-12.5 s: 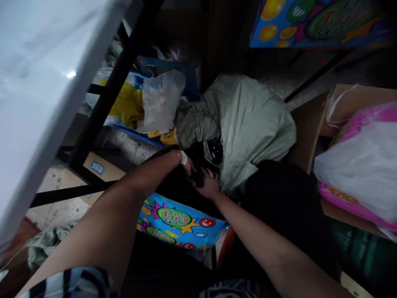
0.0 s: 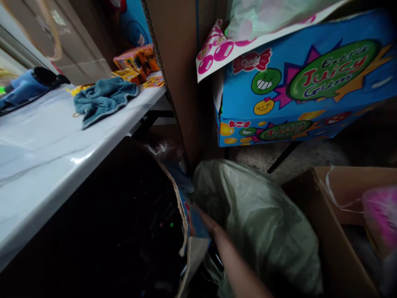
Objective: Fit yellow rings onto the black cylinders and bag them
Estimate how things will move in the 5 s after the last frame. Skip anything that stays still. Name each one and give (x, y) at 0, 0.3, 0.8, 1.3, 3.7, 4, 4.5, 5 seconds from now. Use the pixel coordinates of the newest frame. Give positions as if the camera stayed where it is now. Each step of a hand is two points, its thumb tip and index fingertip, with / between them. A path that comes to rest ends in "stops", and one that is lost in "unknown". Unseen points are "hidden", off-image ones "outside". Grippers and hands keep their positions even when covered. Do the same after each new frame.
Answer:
open blue printed cardboard box: (124, 228) (114, 229) (102, 231) (114, 220) outside stops

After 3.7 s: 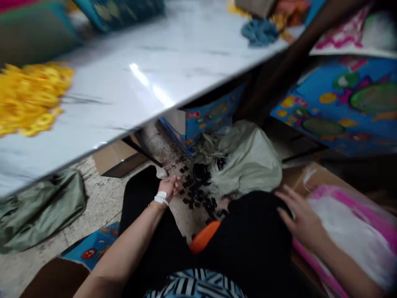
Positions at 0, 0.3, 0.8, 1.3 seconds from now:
left hand: (179, 173)/(181, 180) (139, 206)/(149, 205) unknown
right hand: (279, 206)/(274, 190) (245, 211)/(229, 205) unknown

